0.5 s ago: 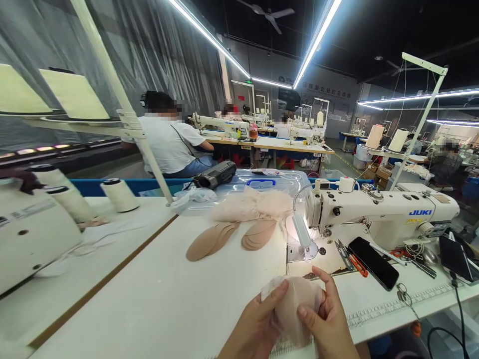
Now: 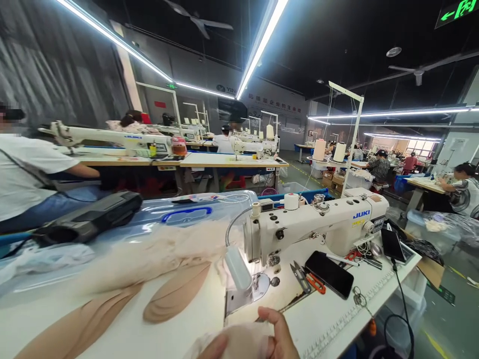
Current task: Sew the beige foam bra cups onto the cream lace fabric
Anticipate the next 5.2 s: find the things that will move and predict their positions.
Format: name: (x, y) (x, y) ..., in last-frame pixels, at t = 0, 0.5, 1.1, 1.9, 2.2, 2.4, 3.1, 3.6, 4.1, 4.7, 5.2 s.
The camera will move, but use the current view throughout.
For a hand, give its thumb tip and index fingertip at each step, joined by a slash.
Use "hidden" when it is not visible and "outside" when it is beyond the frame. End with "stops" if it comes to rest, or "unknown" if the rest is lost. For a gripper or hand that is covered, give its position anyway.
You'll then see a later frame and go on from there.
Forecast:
cream lace piece with beige foam bra cup: (249, 357) (257, 337) (257, 335) (260, 335) (261, 333) (255, 317) (253, 340) (253, 340) (252, 334) (252, 320) (254, 315)

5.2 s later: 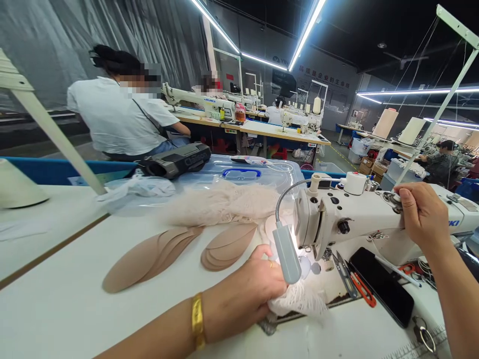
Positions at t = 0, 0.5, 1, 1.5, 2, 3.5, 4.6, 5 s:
cream lace piece with beige foam bra cup: (295, 295) (299, 290) (295, 293) (292, 295) (294, 293) (298, 283) (294, 285) (292, 284)
left hand: (276, 297)/(278, 308) (279, 285)/(281, 299) unknown
right hand: (404, 192)/(393, 196) (404, 192)/(394, 195) (384, 258)/(375, 252) (296, 314)/(301, 311) (303, 303)/(305, 305) (317, 282)/(312, 291) (321, 284)/(302, 281) (322, 271)/(311, 268)

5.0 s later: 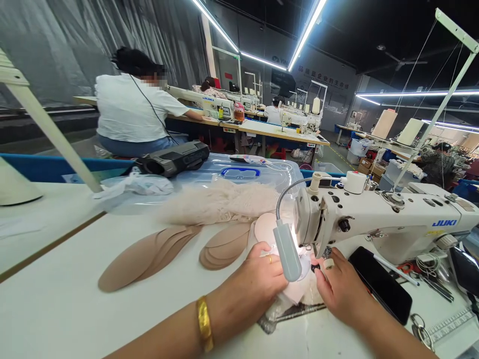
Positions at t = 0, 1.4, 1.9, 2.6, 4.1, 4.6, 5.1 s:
cream lace piece with beige foam bra cup: (292, 282) (275, 267) (274, 268) (272, 260) (266, 237) stops
left hand: (279, 277)/(296, 284) (278, 299)/(287, 314) (282, 298)/(291, 314) (279, 290)/(283, 308) (282, 269)/(293, 282) (280, 269)/(281, 279) (228, 343)/outside
right hand: (322, 270)/(310, 266) (404, 198)/(396, 193) (401, 188)/(391, 191) (403, 188)/(394, 191) (403, 189)/(394, 192) (401, 188)/(393, 190) (342, 302)/(326, 309)

